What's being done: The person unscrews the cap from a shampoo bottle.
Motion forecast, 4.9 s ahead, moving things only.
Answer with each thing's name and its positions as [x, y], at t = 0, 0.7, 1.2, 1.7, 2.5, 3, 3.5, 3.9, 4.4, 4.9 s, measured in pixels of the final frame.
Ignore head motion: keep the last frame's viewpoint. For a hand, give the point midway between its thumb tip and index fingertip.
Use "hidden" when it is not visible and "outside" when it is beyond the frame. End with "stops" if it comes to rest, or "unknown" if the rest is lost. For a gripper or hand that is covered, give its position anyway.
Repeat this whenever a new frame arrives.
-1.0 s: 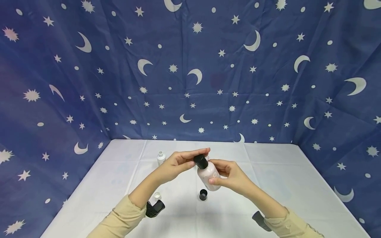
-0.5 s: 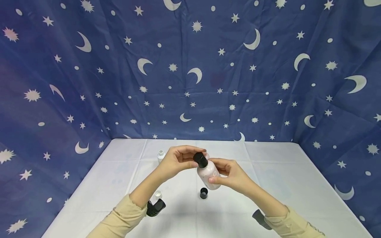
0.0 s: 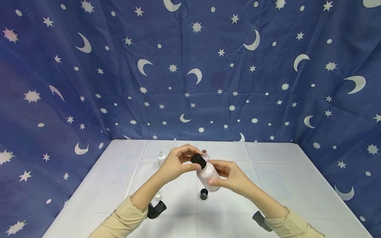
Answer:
pale pink shampoo bottle: [208, 177] [210, 177] [210, 177] [217, 176] [230, 173] [234, 172] [236, 167] [238, 164] [242, 162] [244, 159]
black bottle cap: [199, 161] [198, 161] [195, 160] [195, 163] [201, 174] [204, 179] [212, 181] [220, 181] [231, 184] [240, 189]
left hand: [202, 161] [200, 160] [198, 160] [196, 164] [202, 175] [207, 179] [214, 181] [222, 182] [233, 185] [241, 190]
right hand: [205, 172] [207, 173] [208, 173] [214, 172] [227, 171] [232, 169] [233, 164] [236, 162] [240, 160] [242, 157]

